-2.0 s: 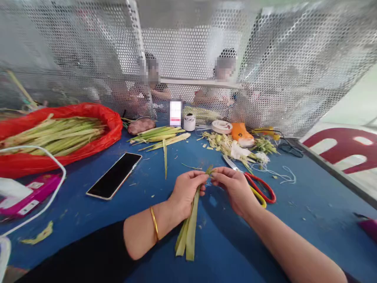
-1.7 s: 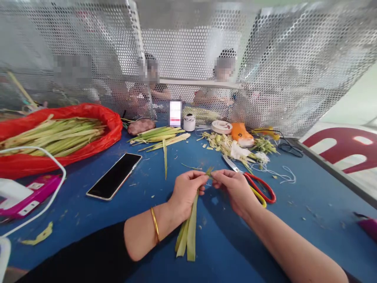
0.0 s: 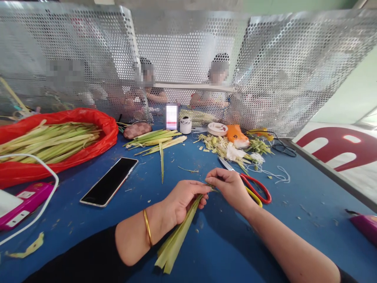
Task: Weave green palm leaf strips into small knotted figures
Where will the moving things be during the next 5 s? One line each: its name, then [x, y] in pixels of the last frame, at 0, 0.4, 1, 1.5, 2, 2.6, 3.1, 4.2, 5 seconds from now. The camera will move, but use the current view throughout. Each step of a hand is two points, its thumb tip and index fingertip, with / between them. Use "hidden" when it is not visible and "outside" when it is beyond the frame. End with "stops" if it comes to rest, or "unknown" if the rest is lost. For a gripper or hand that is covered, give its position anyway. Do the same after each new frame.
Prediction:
bundle of green palm leaf strips: [186, 225] [185, 230] [191, 220] [191, 222] [191, 216] [190, 215] [207, 221] [208, 226] [208, 225]
left hand: [214, 190]/[210, 190] [212, 193]/[212, 194] [206, 180]/[207, 181] [209, 182]/[209, 182] [205, 179]/[206, 180] [203, 178]/[202, 179] [201, 181]/[202, 181] [198, 192]/[196, 184] [209, 198]/[205, 187]
right hand: [207, 179]/[208, 183] [205, 182]/[206, 186] [205, 176]/[209, 185] [205, 176]/[207, 182] [210, 169]/[208, 171] [203, 180]/[208, 187] [201, 184]/[205, 188] [203, 189]/[207, 192] [205, 184]/[207, 189]

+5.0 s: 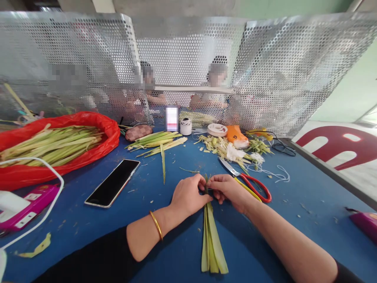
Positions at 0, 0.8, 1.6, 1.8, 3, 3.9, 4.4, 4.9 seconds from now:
bundle of green palm leaf strips: [210, 224] [209, 223] [208, 224] [208, 227] [211, 227] [217, 241] [216, 239] [216, 237]
short thin white string: [207, 189] [206, 188] [209, 191] [207, 188] [205, 181] [214, 188] [210, 188] [208, 185]
left hand: [210, 197]/[206, 187] [209, 200]/[203, 186] [205, 190]/[207, 190] [204, 186]/[204, 189] [206, 181]/[204, 184] [212, 190]/[214, 193] [210, 188]/[211, 188] [204, 189]/[208, 191]
right hand: [206, 184]/[208, 189] [208, 188]/[208, 190] [208, 186]/[209, 190] [208, 185]/[210, 189] [209, 192]/[212, 192] [213, 173]/[208, 165] [211, 192]/[214, 196] [210, 186]/[206, 183]

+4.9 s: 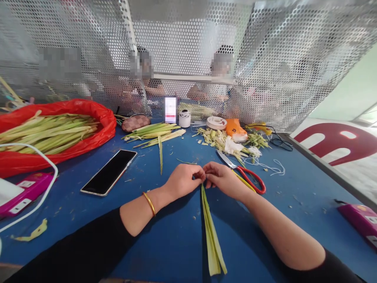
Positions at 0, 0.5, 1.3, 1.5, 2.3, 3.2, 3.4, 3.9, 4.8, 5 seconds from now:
bundle of green palm leaf strips: [210, 225] [209, 216] [199, 214] [199, 214] [197, 215] [197, 218] [195, 216] [195, 218] [196, 214] [196, 214]
short thin white string: [204, 176] [204, 168] [203, 176] [203, 178] [199, 172] [196, 167] [194, 169] [200, 176] [201, 173] [200, 179]
left hand: [200, 180]/[204, 182] [197, 173]/[202, 175] [199, 173]/[203, 173] [193, 172]/[197, 170] [195, 171]/[197, 175] [197, 170]/[196, 176] [198, 170]/[195, 175] [200, 179]/[202, 179] [203, 172]/[199, 172] [204, 174]/[199, 173]
right hand: [206, 177]/[202, 175] [204, 178]/[199, 178] [209, 178]/[207, 180] [215, 184]/[213, 185] [204, 177]/[205, 177] [202, 178]/[203, 181] [201, 177]/[202, 181] [201, 174]/[201, 176] [205, 176]/[207, 179] [203, 184]/[206, 187]

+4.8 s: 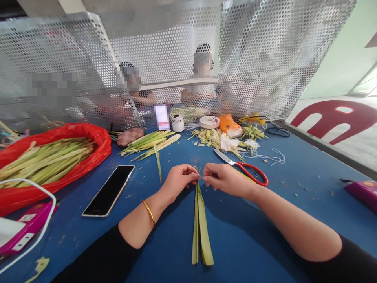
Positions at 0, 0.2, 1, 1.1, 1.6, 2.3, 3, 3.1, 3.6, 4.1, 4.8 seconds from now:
bundle of green palm leaf strips: [200, 220] [201, 220] [200, 218] [201, 218] [208, 221] [206, 221] [203, 216] [201, 216] [203, 216] [202, 218] [202, 212]
left hand: [202, 175]/[198, 176] [202, 177]/[198, 176] [194, 176]/[198, 179] [195, 176]/[197, 179] [197, 175]/[197, 178] [198, 174]/[198, 178] [192, 177]/[192, 181] [192, 177]/[192, 181] [197, 174]/[193, 179] [199, 173]/[196, 179] [206, 176]/[198, 171]
right hand: [205, 179]/[207, 182] [203, 187]/[207, 190] [205, 178]/[198, 175] [205, 178]/[199, 175] [205, 178]/[199, 179] [204, 175]/[203, 177] [215, 185]/[217, 187] [207, 181]/[211, 183] [201, 176]/[206, 178] [201, 174]/[205, 179] [200, 171]/[203, 175]

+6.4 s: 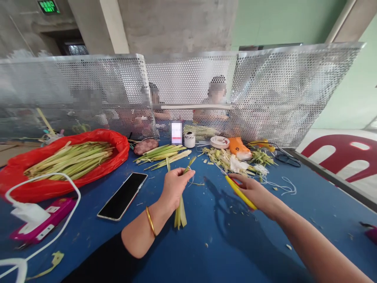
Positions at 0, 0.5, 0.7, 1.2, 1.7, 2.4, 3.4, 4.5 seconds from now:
bundle of green palm leaf strips: [180, 197] [177, 192] [177, 191] [180, 192] [181, 192] [196, 173] [171, 205] [194, 224]
scissors with red and yellow handles: [235, 187] [229, 201] [229, 201] [230, 203] [226, 197] [219, 207] [218, 209] [235, 185]
left hand: [196, 171]/[191, 177] [189, 168]/[188, 174] [189, 169]/[189, 173] [192, 173]/[193, 178] [197, 168]/[193, 172] [209, 152]/[206, 156] [178, 173]/[181, 174] [201, 183]/[210, 198]
right hand: [232, 191]/[227, 181] [236, 177]/[218, 198] [233, 176]/[213, 199] [225, 180]/[209, 195] [220, 194]/[222, 194] [218, 207]/[221, 202] [220, 205]/[214, 199] [200, 186]/[207, 198]

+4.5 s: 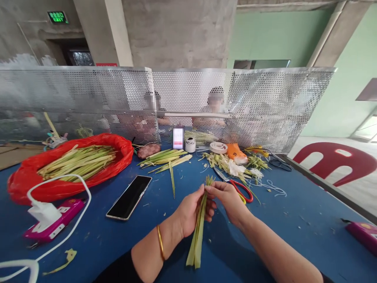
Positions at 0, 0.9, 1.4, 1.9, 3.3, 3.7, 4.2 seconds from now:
bundle of green palm leaf strips: [200, 220] [203, 209] [218, 198] [211, 209] [205, 199] [204, 196] [198, 193]
left hand: [205, 184]/[213, 197] [207, 189]/[208, 195] [204, 188]/[205, 194] [207, 197]/[206, 189] [212, 195]/[215, 198] [211, 194]/[213, 197] [198, 186]/[203, 186]
right hand: [205, 186]/[211, 196] [208, 185]/[208, 191] [211, 183]/[213, 190] [204, 193]/[211, 193] [216, 179]/[220, 191] [216, 182]/[221, 192] [211, 190]/[215, 195]

